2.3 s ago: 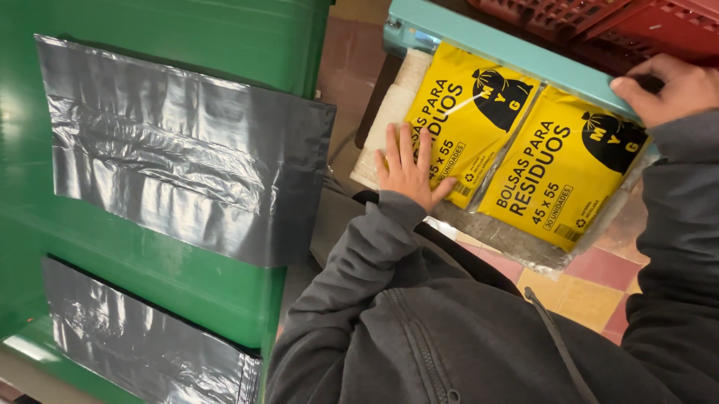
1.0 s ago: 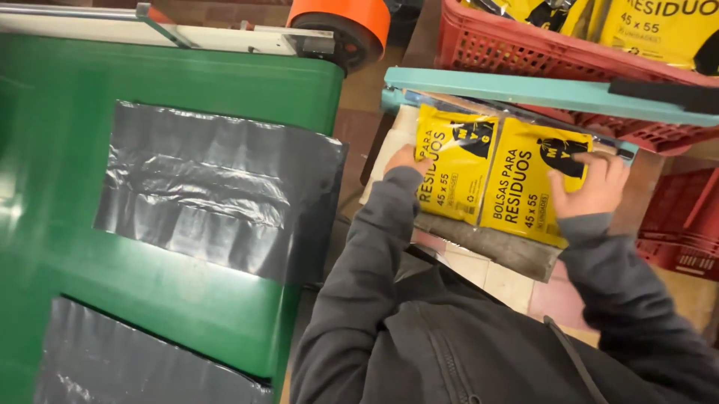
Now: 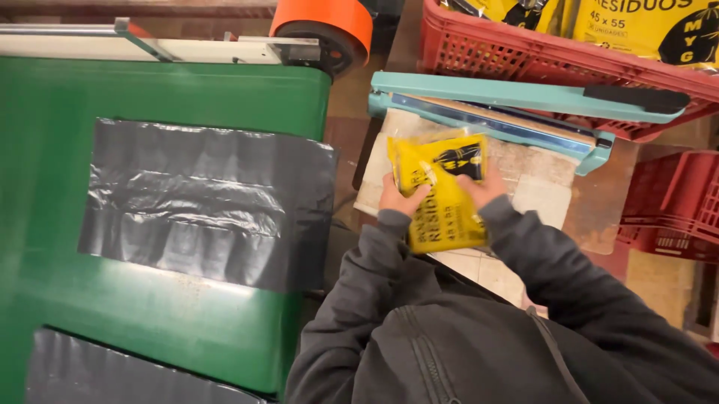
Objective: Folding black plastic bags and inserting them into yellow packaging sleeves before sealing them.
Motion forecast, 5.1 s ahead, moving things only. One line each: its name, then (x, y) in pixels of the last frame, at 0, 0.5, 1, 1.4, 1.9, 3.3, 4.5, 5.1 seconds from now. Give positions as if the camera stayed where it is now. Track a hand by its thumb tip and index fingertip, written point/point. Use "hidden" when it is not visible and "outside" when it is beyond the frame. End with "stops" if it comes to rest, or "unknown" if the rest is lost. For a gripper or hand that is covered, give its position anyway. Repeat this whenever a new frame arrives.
yellow pack of trash bags: (452, 193) (419, 178) hidden hidden hidden hidden hidden hidden
stack of black plastic bags: (208, 204) (208, 204) (223, 236) (219, 243) (230, 245) (222, 275) (294, 260) (294, 260)
stack of black plastic bags: (129, 376) (129, 376) (129, 376) (129, 376) (129, 376) (129, 376) outside outside
left hand: (420, 183)/(402, 174) (392, 220)/(359, 183) (294, 313)/(289, 294) (275, 324)/(269, 311) (191, 300)/(193, 305) (217, 343)/(187, 337) outside outside
right hand: (466, 174)/(474, 156) (445, 164)/(437, 139) (306, 176)/(301, 152) (328, 164)/(332, 162) (231, 183)/(242, 167) (285, 270)/(258, 253) outside outside

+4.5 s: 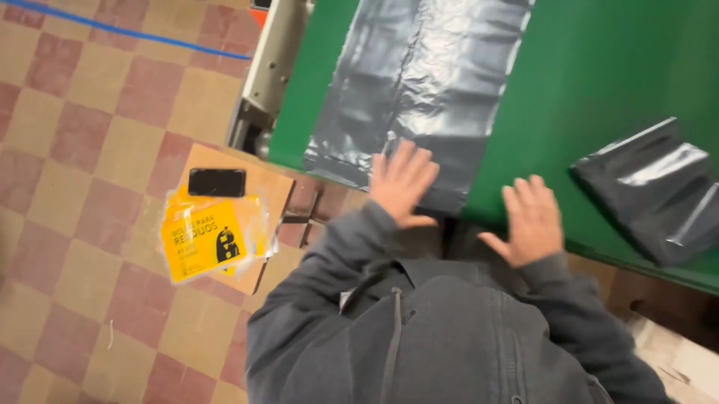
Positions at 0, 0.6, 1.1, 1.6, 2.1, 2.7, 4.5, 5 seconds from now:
stack of black plastic bags: (421, 84) (444, 96) (469, 94) (478, 107) (470, 131) (469, 115) hidden (518, 188)
yellow packaging sleeve: (208, 239) (208, 239) (208, 239) (208, 239) (208, 239) (208, 239) (204, 232) (422, 55)
left hand: (432, 223)/(432, 164) (337, 185)/(343, 172) (394, 69)/(392, 58) (391, 70)/(388, 64) (394, 72)/(383, 66) (396, 152)/(397, 144) (220, 220)/(222, 222) (454, 105)/(450, 98)
right hand: (483, 234)/(509, 187) (477, 219)/(468, 200) (538, 52)/(550, 28) (532, 16)/outside (527, 94)/(527, 79) (438, 168)/(440, 121) unknown

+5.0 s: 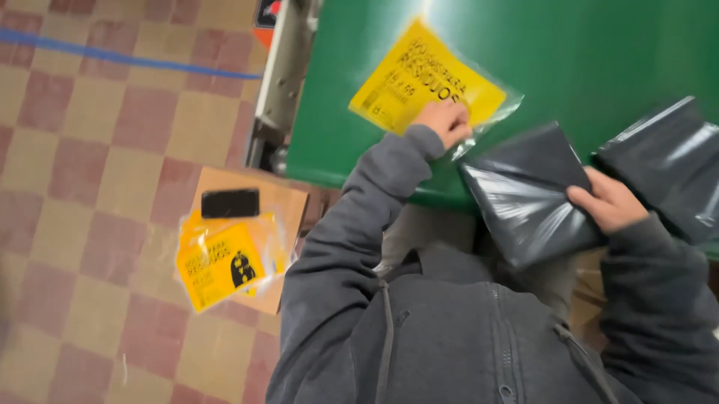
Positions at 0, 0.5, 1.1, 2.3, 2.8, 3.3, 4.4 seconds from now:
stack of black plastic bags: (668, 168) (668, 168) (668, 168) (668, 168) hidden hidden (619, 161)
stack of black plastic bags: (530, 196) (522, 174) (477, 181) (559, 207) (385, 227) hidden hidden
yellow packaging sleeve: (429, 88) (463, 64) (477, 52) (424, 247) (296, 318) hidden (465, 108)
yellow packaging sleeve: (225, 266) (225, 266) (225, 266) (225, 266) (225, 266) (230, 251) (506, 72)
left hand: (463, 129)/(457, 121) (482, 117)/(477, 113) (494, 132)/(504, 118) (475, 218)/(473, 170) (337, 246)/(332, 226) (263, 240)/(251, 245) (549, 122)/(544, 117)
right hand: (564, 191)/(557, 176) (554, 186)/(552, 170) (491, 162)/(501, 141) (570, 215)/(628, 161) unknown

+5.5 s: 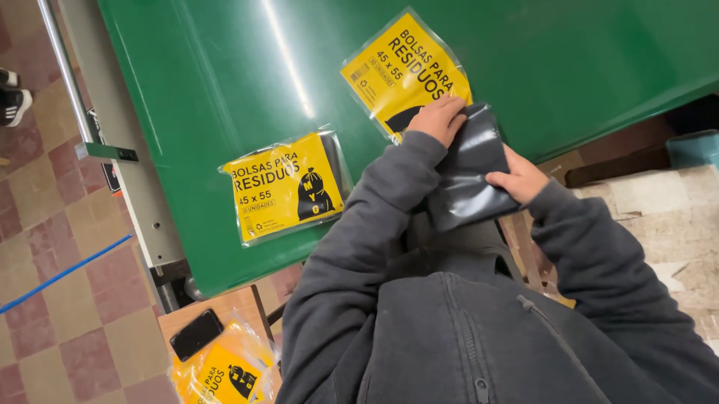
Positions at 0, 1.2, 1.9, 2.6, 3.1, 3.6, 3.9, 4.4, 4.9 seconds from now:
stack of black plastic bags: (472, 168) (438, 149) (461, 164) (435, 330) (320, 318) hidden hidden hidden hidden
yellow packaging sleeve: (286, 186) (286, 186) (286, 186) (286, 186) (286, 186) (286, 186) (286, 186) (295, 187) (334, 183)
yellow packaging sleeve: (407, 76) (371, 144) (453, 257) (367, 371) (295, 356) (279, 192) (272, 189) (292, 178) (336, 175)
left hand: (464, 117)/(464, 102) (402, 151)/(414, 123) (410, 217)/(413, 189) (376, 351)/(356, 343) (279, 326)/(268, 323) (296, 170)/(269, 154) (317, 172)/(274, 147) (333, 171)/(301, 129) (358, 133)/(353, 121)
right hand: (488, 177)/(480, 141) (469, 145)/(441, 126) (504, 207)/(548, 145) (498, 288)/(501, 287) (383, 305)/(387, 292) (337, 193)/(344, 192) (352, 194)/(358, 191) (365, 220)/(379, 193) (420, 232)/(438, 201)

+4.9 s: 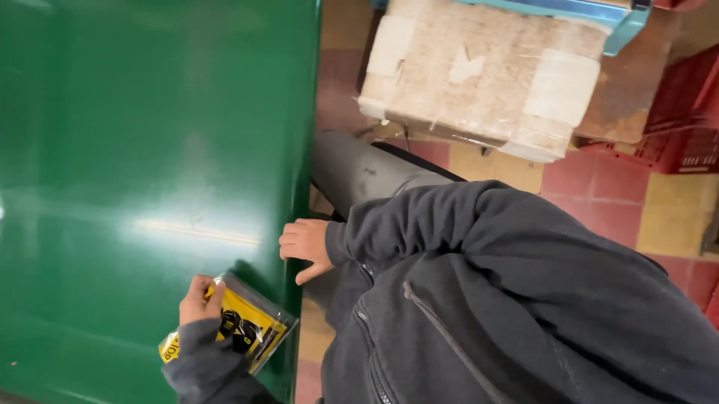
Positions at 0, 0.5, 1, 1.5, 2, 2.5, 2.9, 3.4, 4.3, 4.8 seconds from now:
yellow packaging sleeve: (234, 331) (364, 212) (659, 99) (600, 116) hidden hidden hidden hidden hidden hidden
yellow packaging sleeve: (227, 325) (340, 224) (671, 93) (605, 104) hidden hidden hidden hidden hidden hidden
stack of black plastic bags: hidden hidden hidden (188, 87) (283, 108) (231, 158) (237, 159) (237, 154) (228, 172) (254, 176)
left hand: (223, 285)/(214, 284) (263, 222)/(262, 225) (287, 232)/(284, 232) (346, 221)/(337, 218) (335, 160)/(325, 142) (271, 220)/(270, 217) (223, 211)/(228, 216) (222, 205)/(230, 215) (273, 231)/(231, 223) (331, 222)/(323, 213)
right hand: (301, 285)/(286, 258) (386, 225)/(365, 181) (704, 89)/(711, 66) (623, 91)/(645, 84) (572, 53)/(582, 36) (345, 85)/(334, 76) (221, 103)/(213, 71) (218, 103)/(217, 88) (317, 140)/(287, 138) (337, 213)/(310, 212)

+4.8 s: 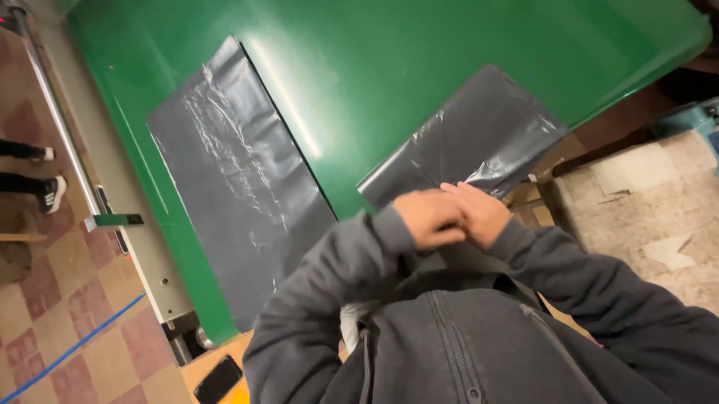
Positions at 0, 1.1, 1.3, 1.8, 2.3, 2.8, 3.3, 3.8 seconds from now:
stack of black plastic bags: (466, 146) (450, 148) (413, 188) (419, 192) stops
stack of black plastic bags: (238, 180) (238, 180) (265, 226) (289, 219) (325, 188) (339, 197) (334, 219) (320, 211)
left hand: (458, 237)/(460, 221) (405, 151)/(379, 152) (373, 272)/(330, 238) (269, 334)/(258, 321) (257, 230)/(254, 227) (252, 240)/(252, 242) (254, 231)/(255, 228) (285, 283)/(275, 277)
right hand: (457, 220)/(442, 198) (488, 172)/(529, 136) (427, 243)/(428, 211) (366, 274)/(348, 270) (343, 159)/(327, 139) (328, 131)/(324, 100) (359, 228)/(337, 226) (315, 278)/(284, 239)

